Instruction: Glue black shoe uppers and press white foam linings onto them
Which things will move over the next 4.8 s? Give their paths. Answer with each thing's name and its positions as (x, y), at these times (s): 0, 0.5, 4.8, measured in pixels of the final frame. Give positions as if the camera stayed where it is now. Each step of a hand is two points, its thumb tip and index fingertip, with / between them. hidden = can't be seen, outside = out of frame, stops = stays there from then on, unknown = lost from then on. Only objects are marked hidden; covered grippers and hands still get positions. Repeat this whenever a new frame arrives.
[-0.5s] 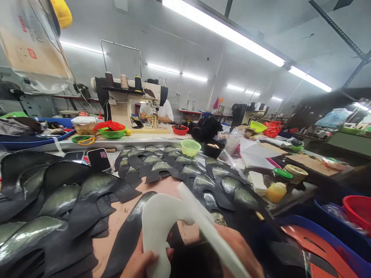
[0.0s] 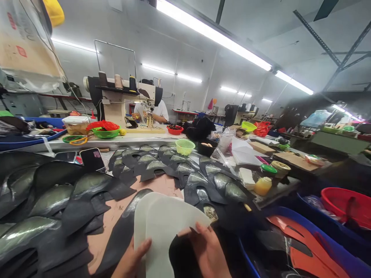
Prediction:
stack of white foam linings: (142, 220) (166, 227) hidden
stack of white foam linings: (167, 225) (196, 243) outside
left hand: (152, 232)/(150, 225) (172, 246)/(164, 223) unknown
right hand: (201, 220)/(197, 217) (219, 248)/(210, 233) (255, 244)/(255, 234)

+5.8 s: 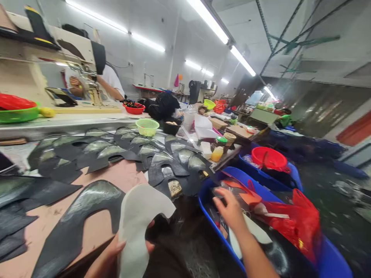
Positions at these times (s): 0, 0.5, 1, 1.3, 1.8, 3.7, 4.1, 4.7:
stack of white foam linings: (139, 216) (154, 224) (163, 211) (171, 208) (174, 194) (125, 178) (125, 184) (128, 180)
black shoe upper: (93, 199) (93, 199) (93, 199) (93, 199) (83, 216) hidden (68, 213) (34, 233)
left hand: (129, 235)/(145, 227) (135, 258)/(145, 230) (132, 251)/(139, 234) (122, 255)/(133, 233) (105, 269)/(106, 236) unknown
right hand: (216, 196)/(215, 190) (166, 217)/(162, 213) (175, 205)/(173, 203) (182, 202)/(179, 197) (180, 189)/(179, 185) (134, 165)/(132, 166) (131, 174)/(131, 172) (142, 148)/(147, 151)

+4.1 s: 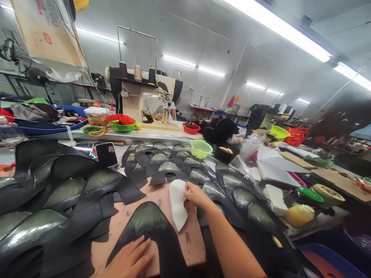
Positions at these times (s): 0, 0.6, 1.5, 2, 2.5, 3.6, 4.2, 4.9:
single white foam lining: hidden (209, 179) (146, 224) (146, 224) (147, 224) (155, 222) (139, 230) (147, 230)
black shoe upper: (148, 221) (139, 244) (139, 244) (139, 244) (139, 244) (139, 244) outside outside
left hand: outside/(155, 249) (177, 218)/(175, 190) (127, 238)/(135, 227) (127, 236)/(135, 228) (128, 237)/(135, 229) (155, 232)/(152, 208) outside outside
right hand: (186, 193)/(187, 192) (207, 174)/(209, 178) (160, 226)/(152, 219) (161, 225)/(152, 219) (161, 224)/(153, 222) (159, 214)/(151, 200) (130, 240)/(142, 210) (115, 275)/outside

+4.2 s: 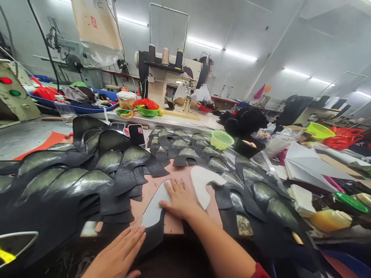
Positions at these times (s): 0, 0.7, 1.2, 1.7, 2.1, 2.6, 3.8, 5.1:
single white foam lining: (163, 196) (171, 196) (170, 197) (171, 197) (170, 194) (169, 193) (171, 191) (171, 190)
black shoe upper: (158, 225) (163, 220) (161, 217) (161, 220) (148, 235) (154, 224) (168, 205) (171, 204)
left hand: (135, 261)/(147, 237) (138, 260)/(144, 241) (138, 262)/(143, 246) (134, 265)/(141, 250) (138, 249)/(149, 231) (140, 246)/(151, 230) (138, 244)/(150, 235) (137, 241)/(148, 235)
right hand: (157, 202)/(165, 181) (147, 222)/(143, 224) (148, 224)/(143, 228) (149, 222)/(145, 227) (162, 211)/(157, 201) (167, 207)/(168, 193) (151, 223)/(149, 225) (156, 213)/(154, 214)

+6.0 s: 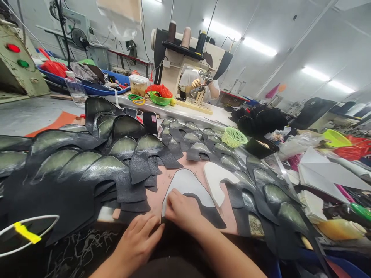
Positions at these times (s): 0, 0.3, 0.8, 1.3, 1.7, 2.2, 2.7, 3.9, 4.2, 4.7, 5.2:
single white foam lining: (185, 182) (185, 182) (184, 183) (181, 177) (182, 172) (182, 172) (182, 172) (184, 177) (186, 184) stops
black shoe upper: (192, 197) (192, 197) (189, 196) (182, 168) (184, 167) (184, 167) (184, 167) (176, 213) (194, 198) (190, 199) (190, 200)
right hand: (170, 204)/(168, 204) (166, 213)/(167, 211) (166, 209)/(164, 209) (176, 180)/(170, 179) (173, 165)/(166, 165) (169, 155)/(165, 155) (170, 154)/(165, 154) (174, 192)/(170, 184) (171, 218)/(170, 216) (165, 216)/(163, 219) (161, 223)/(159, 225)

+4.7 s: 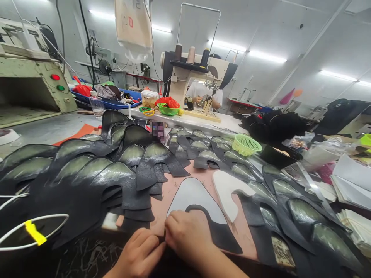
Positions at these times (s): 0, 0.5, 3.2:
single white foam lining: (192, 193) (193, 195) (202, 192)
black shoe upper: (197, 209) (197, 211) (203, 188)
right hand: (171, 227)/(168, 230) (166, 235)/(164, 237) (205, 217)/(208, 193)

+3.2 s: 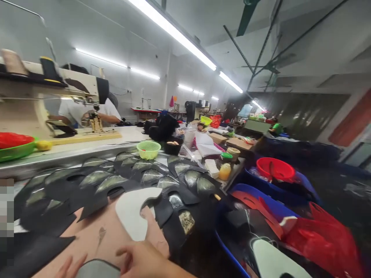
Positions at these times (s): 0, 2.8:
stack of white foam linings: (133, 207) (130, 231)
right hand: outside/(112, 257) (142, 224)/(146, 216)

